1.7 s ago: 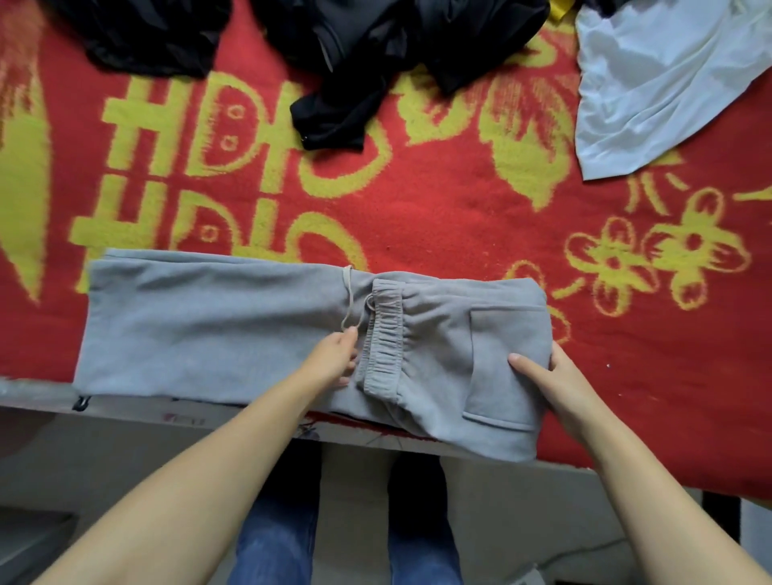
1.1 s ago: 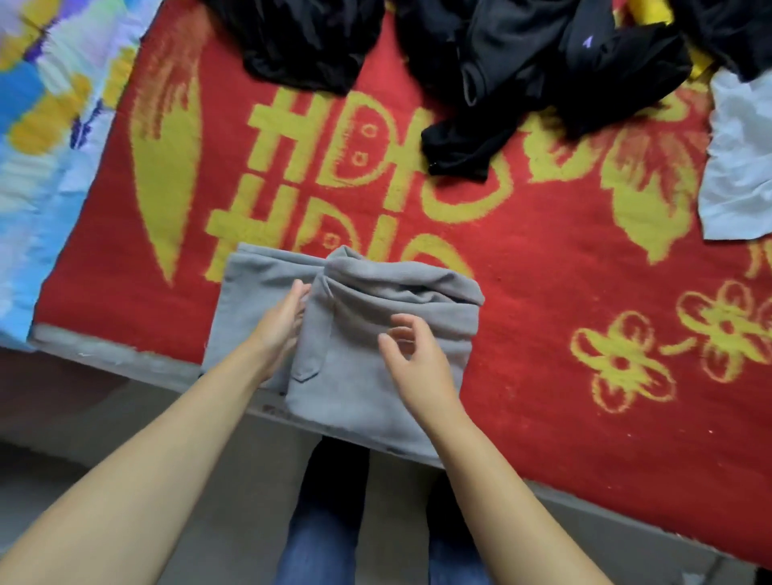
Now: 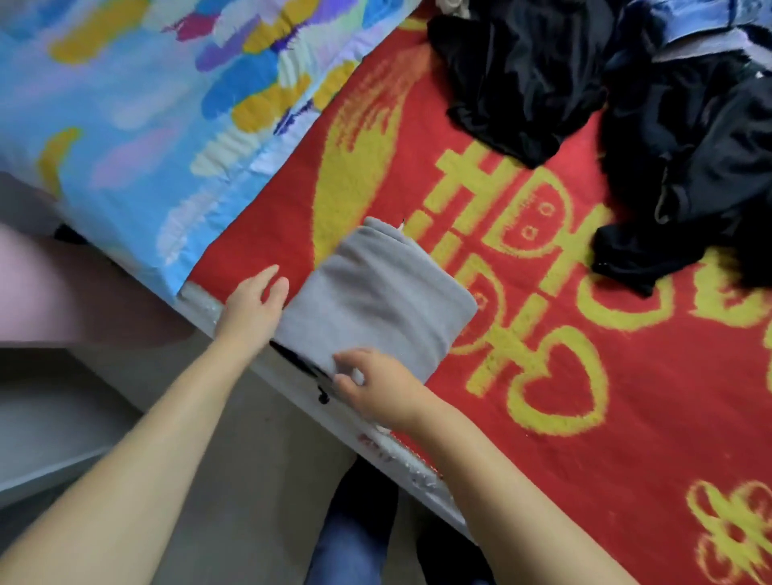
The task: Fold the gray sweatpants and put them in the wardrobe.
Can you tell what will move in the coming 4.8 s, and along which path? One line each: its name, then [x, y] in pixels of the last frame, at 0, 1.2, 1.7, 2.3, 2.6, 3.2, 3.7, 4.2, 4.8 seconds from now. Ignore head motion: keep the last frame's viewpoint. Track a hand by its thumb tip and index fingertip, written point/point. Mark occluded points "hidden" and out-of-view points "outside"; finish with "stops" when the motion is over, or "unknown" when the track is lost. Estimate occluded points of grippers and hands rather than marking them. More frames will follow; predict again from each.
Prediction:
gray sweatpants: [376, 304] [365, 318] [368, 310] [286, 310] [7, 471] outside outside outside outside
left hand: [285, 283]/[279, 270] [406, 369]/[369, 354] [409, 376]/[380, 337] [274, 368]/[246, 314] [0, 580]/outside outside outside outside outside
right hand: [342, 373]/[336, 351] [422, 331]/[404, 304] [434, 337]/[395, 325] [310, 314]/[261, 301] [66, 495]/outside outside outside outside outside

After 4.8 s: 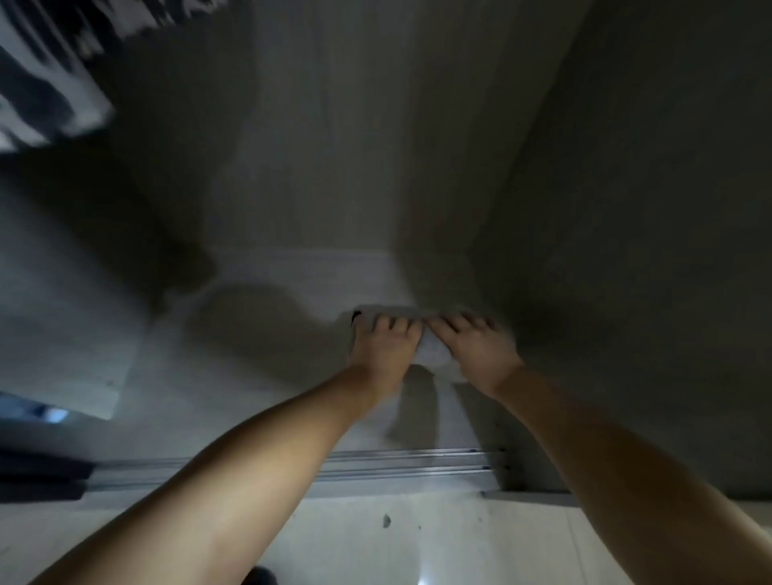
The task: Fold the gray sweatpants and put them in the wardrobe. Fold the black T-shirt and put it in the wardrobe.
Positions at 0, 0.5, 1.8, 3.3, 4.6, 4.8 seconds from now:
left hand: [400, 353]/[412, 320] [431, 393]/[435, 379] unknown
right hand: [445, 347]/[428, 311] [471, 418]/[460, 381] unknown

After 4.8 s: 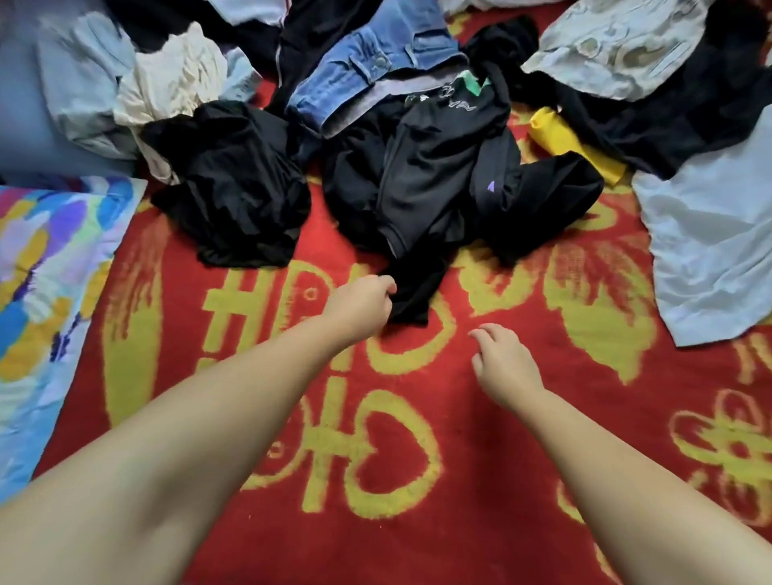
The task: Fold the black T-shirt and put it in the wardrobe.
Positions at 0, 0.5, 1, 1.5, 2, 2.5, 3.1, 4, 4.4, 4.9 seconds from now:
black T-shirt with green print: [446, 163] [452, 162] [435, 198] [413, 361] hidden hidden hidden [338, 304] hidden hidden
left hand: [381, 292]/[391, 283] [413, 214]/[409, 215] [421, 261]/[404, 281] unknown
right hand: [478, 349]/[473, 328] [456, 337]/[460, 311] [463, 347]/[469, 317] unknown

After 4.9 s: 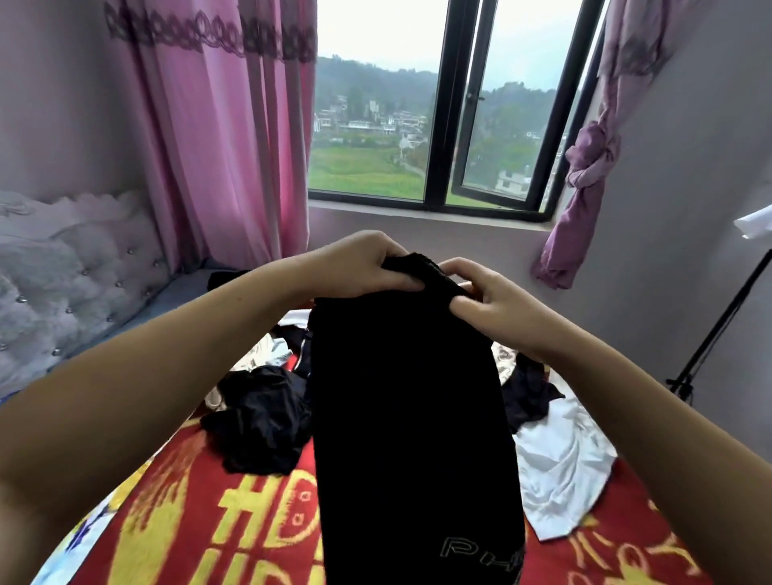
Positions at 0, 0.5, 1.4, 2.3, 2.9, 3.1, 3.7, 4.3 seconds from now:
black T-shirt with green print: [413, 428] [412, 447] [397, 559] [409, 542] [401, 553] [408, 553] [395, 558] [404, 551]
left hand: [421, 282]/[414, 286] [423, 298]/[405, 298] outside outside outside outside outside/[437, 578] outside/[444, 566]
right hand: [448, 303]/[423, 285] [511, 366]/[505, 364] outside [530, 506]/[525, 508] [570, 555]/[579, 560] [601, 559]/[601, 560] [451, 452]/[454, 451] [463, 451]/[474, 431]

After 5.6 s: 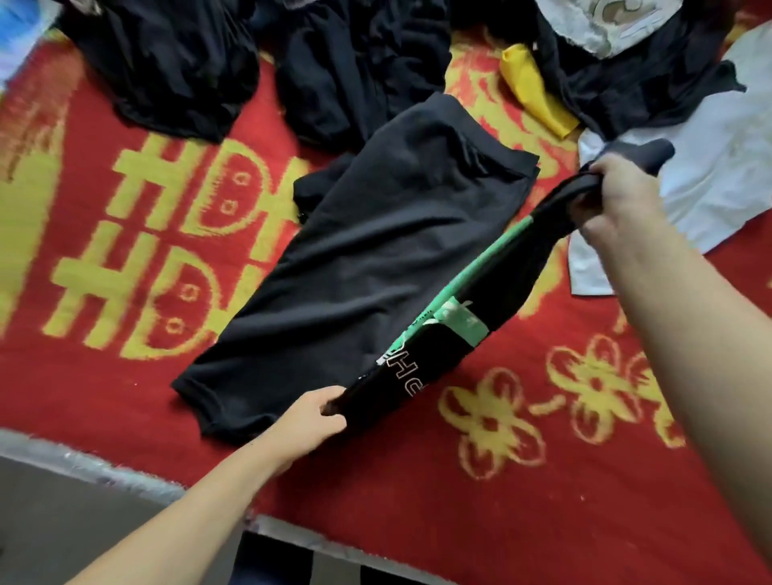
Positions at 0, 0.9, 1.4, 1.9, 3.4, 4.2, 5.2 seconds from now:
black T-shirt with green print: [368, 283] [378, 278] [397, 397] [415, 334] [414, 352] [417, 349] [122, 318]
left hand: [341, 428]/[362, 415] [240, 372]/[243, 348] [280, 537]/[297, 497] [325, 348]/[335, 345] [356, 276]/[343, 274] [372, 418]/[401, 350] outside/[43, 232]
right hand: [582, 176]/[590, 172] [345, 396]/[330, 359] [433, 551]/[386, 513] [465, 406]/[474, 407] [484, 305]/[510, 281] [428, 450]/[426, 372] [257, 341]/[147, 245]

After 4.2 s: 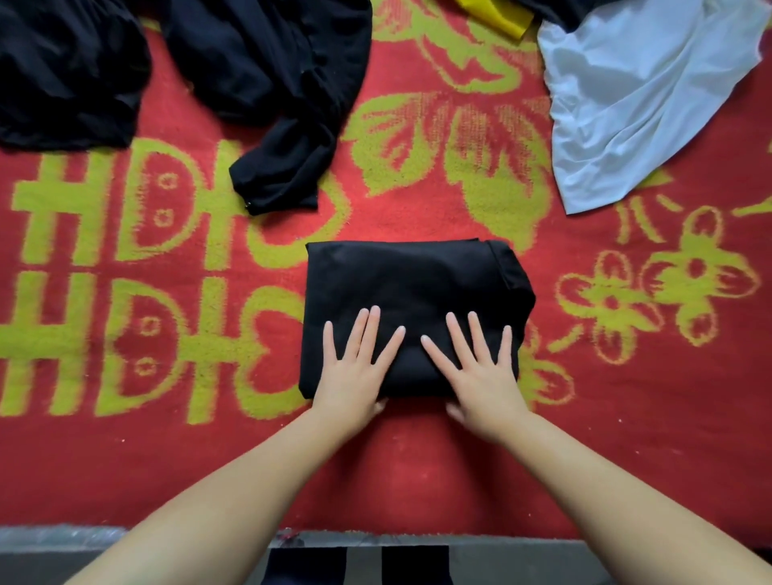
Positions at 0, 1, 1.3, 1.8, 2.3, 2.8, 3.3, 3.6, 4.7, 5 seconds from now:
black T-shirt with green print: [413, 316] outside hidden hidden hidden hidden outside outside outside outside
left hand: [385, 399]/[396, 323] outside unknown
right hand: [452, 415]/[429, 337] [199, 385]/outside unknown

